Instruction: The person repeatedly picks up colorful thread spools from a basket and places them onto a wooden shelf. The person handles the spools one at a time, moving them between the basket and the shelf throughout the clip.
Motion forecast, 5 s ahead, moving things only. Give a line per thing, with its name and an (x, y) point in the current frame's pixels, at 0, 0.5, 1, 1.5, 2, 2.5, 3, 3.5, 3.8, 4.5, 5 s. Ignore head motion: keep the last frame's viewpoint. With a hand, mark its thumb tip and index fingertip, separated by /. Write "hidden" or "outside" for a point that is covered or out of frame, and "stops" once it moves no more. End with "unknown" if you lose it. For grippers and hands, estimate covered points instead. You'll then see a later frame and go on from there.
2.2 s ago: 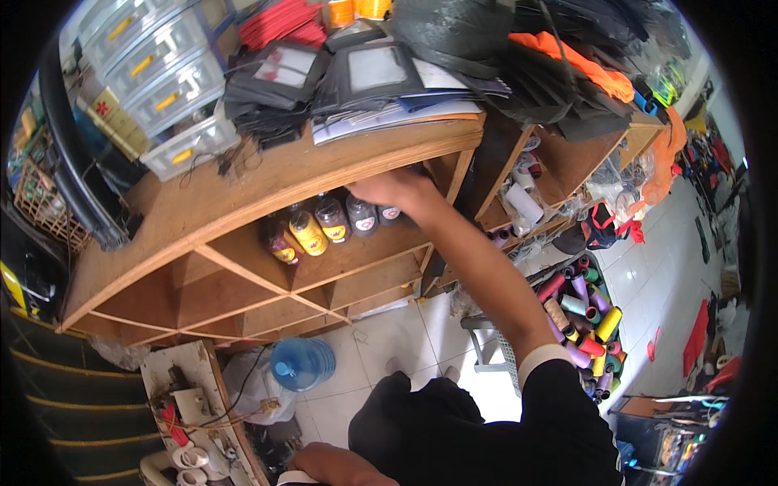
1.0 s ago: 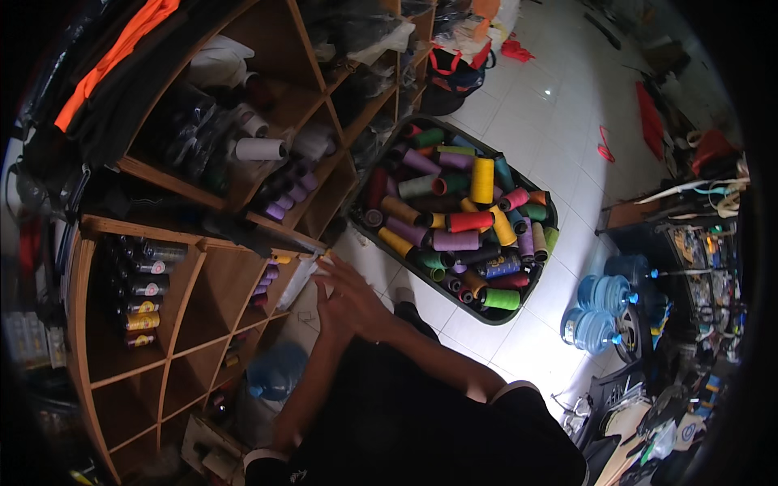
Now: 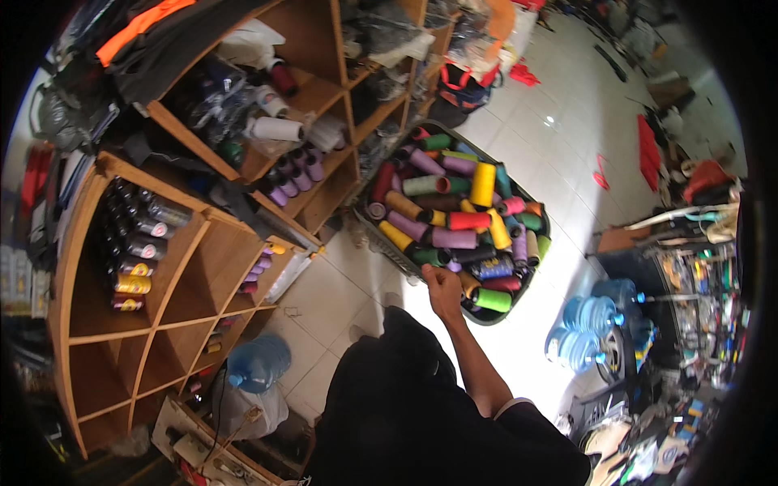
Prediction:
purple thread spool: (425, 162) (425, 162) (427, 162) (482, 199) (446, 284) (451, 275) stops
left hand: (328, 405)/(329, 409) (300, 342)/(302, 345) (337, 396)/(336, 394) (310, 340)/(312, 343) (330, 307)/(331, 309) (329, 318)/(329, 322) (323, 316)/(322, 319) (327, 339)/(328, 343) (322, 333)/(324, 336) (381, 225)/(367, 211) (378, 216)/(363, 204)
right hand: (426, 265)/(435, 285) (436, 174)/(436, 163) (429, 161)/(428, 148) (491, 217)/(502, 221) (455, 298)/(462, 279) (462, 288)/(472, 272) (438, 188)/(438, 170) (419, 185)/(430, 174) (418, 186)/(428, 174) (424, 190)/(431, 175) (438, 185)/(441, 173)

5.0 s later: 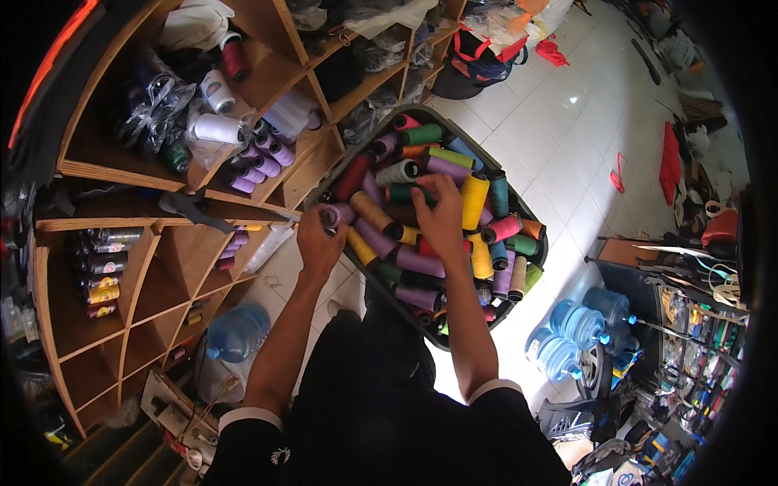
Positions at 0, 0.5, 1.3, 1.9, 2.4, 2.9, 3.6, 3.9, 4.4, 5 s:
purple thread spool with round label: (337, 215) (318, 233) (194, 399) (155, 394) (86, 327) hidden hidden hidden hidden (79, 283)
left hand: (341, 220)/(324, 206) (275, 235)/(288, 221) (207, 407)/(193, 387) (172, 397)/(159, 386) (95, 323)/(87, 320) (86, 269)/(80, 266) (92, 266)/(87, 263) (93, 270)/(89, 266) (95, 277)/(91, 274) (164, 390)/(181, 372)
right hand: (412, 195)/(418, 180) (325, 259)/(329, 220) (221, 407)/(209, 380) (177, 403)/(158, 383) (102, 327)/(93, 313) (75, 293)/(75, 277) (87, 293)/(80, 278) (88, 289)/(79, 274) (85, 293)/(80, 274) (189, 397)/(181, 379)

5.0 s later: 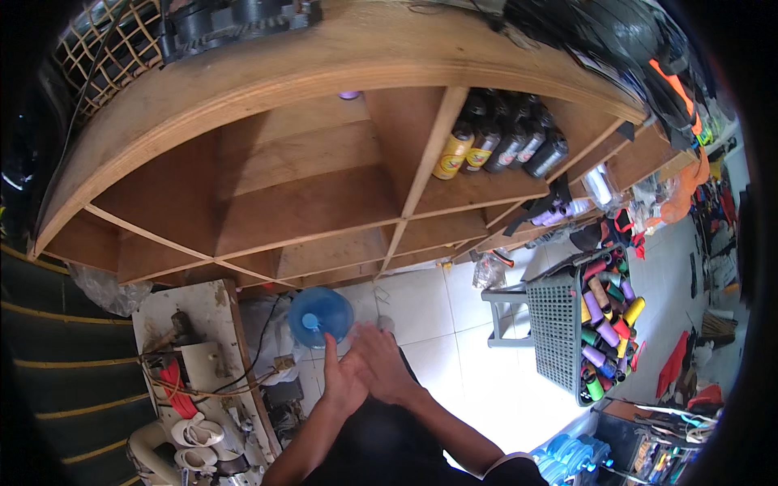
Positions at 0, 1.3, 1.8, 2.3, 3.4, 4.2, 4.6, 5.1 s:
tan thread spool: (599, 294) (599, 294) (585, 286) (615, 341) (604, 377) stops
red thread spool: (621, 328) (621, 328) (621, 328) (621, 328) (621, 328) (627, 370) (617, 391) (604, 395)
left hand: (326, 332)/(372, 324) (412, 379)/(400, 379) (398, 400)/(391, 404) (414, 376)/(407, 378) (420, 367)/(414, 369) (419, 350)/(409, 353) (472, 349)/(458, 349) (483, 358)/(469, 357)
right hand: (356, 364)/(355, 333) (600, 334)/(609, 325) (577, 297)/(585, 286) (610, 351)/(617, 349) (614, 376)/(614, 377) (623, 380)/(627, 381) (608, 398)/(616, 396) (604, 403)/(606, 403)

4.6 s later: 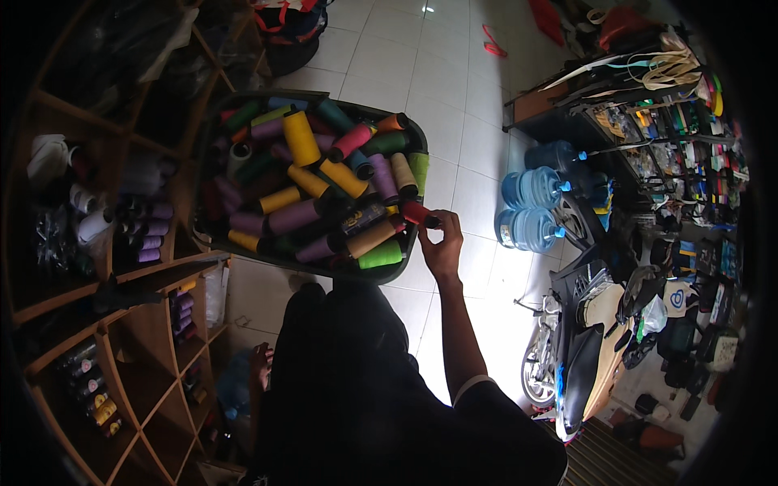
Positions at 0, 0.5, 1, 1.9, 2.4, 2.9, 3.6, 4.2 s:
dark brown thread spool: (264, 183) (264, 183) (264, 183) (264, 183) (261, 189) (300, 168) (351, 219) hidden
purple thread spool: (248, 224) (248, 224) (248, 224) (248, 224) (254, 222) (216, 242) (282, 231) (349, 194)
left hand: (266, 342)/(268, 343) (274, 344)/(275, 344) (271, 340)/(275, 340) (246, 238)/(230, 233) (282, 234)/(245, 211) (239, 249)/(206, 239) (306, 247)/(261, 220) (352, 208)/(326, 187)
right hand: (422, 226)/(431, 213) (440, 213)/(446, 205) (436, 210)/(434, 205) (344, 210)/(347, 199) (288, 184)/(273, 165) (323, 180)/(331, 160) (382, 224)/(372, 201) (366, 215)/(369, 178)

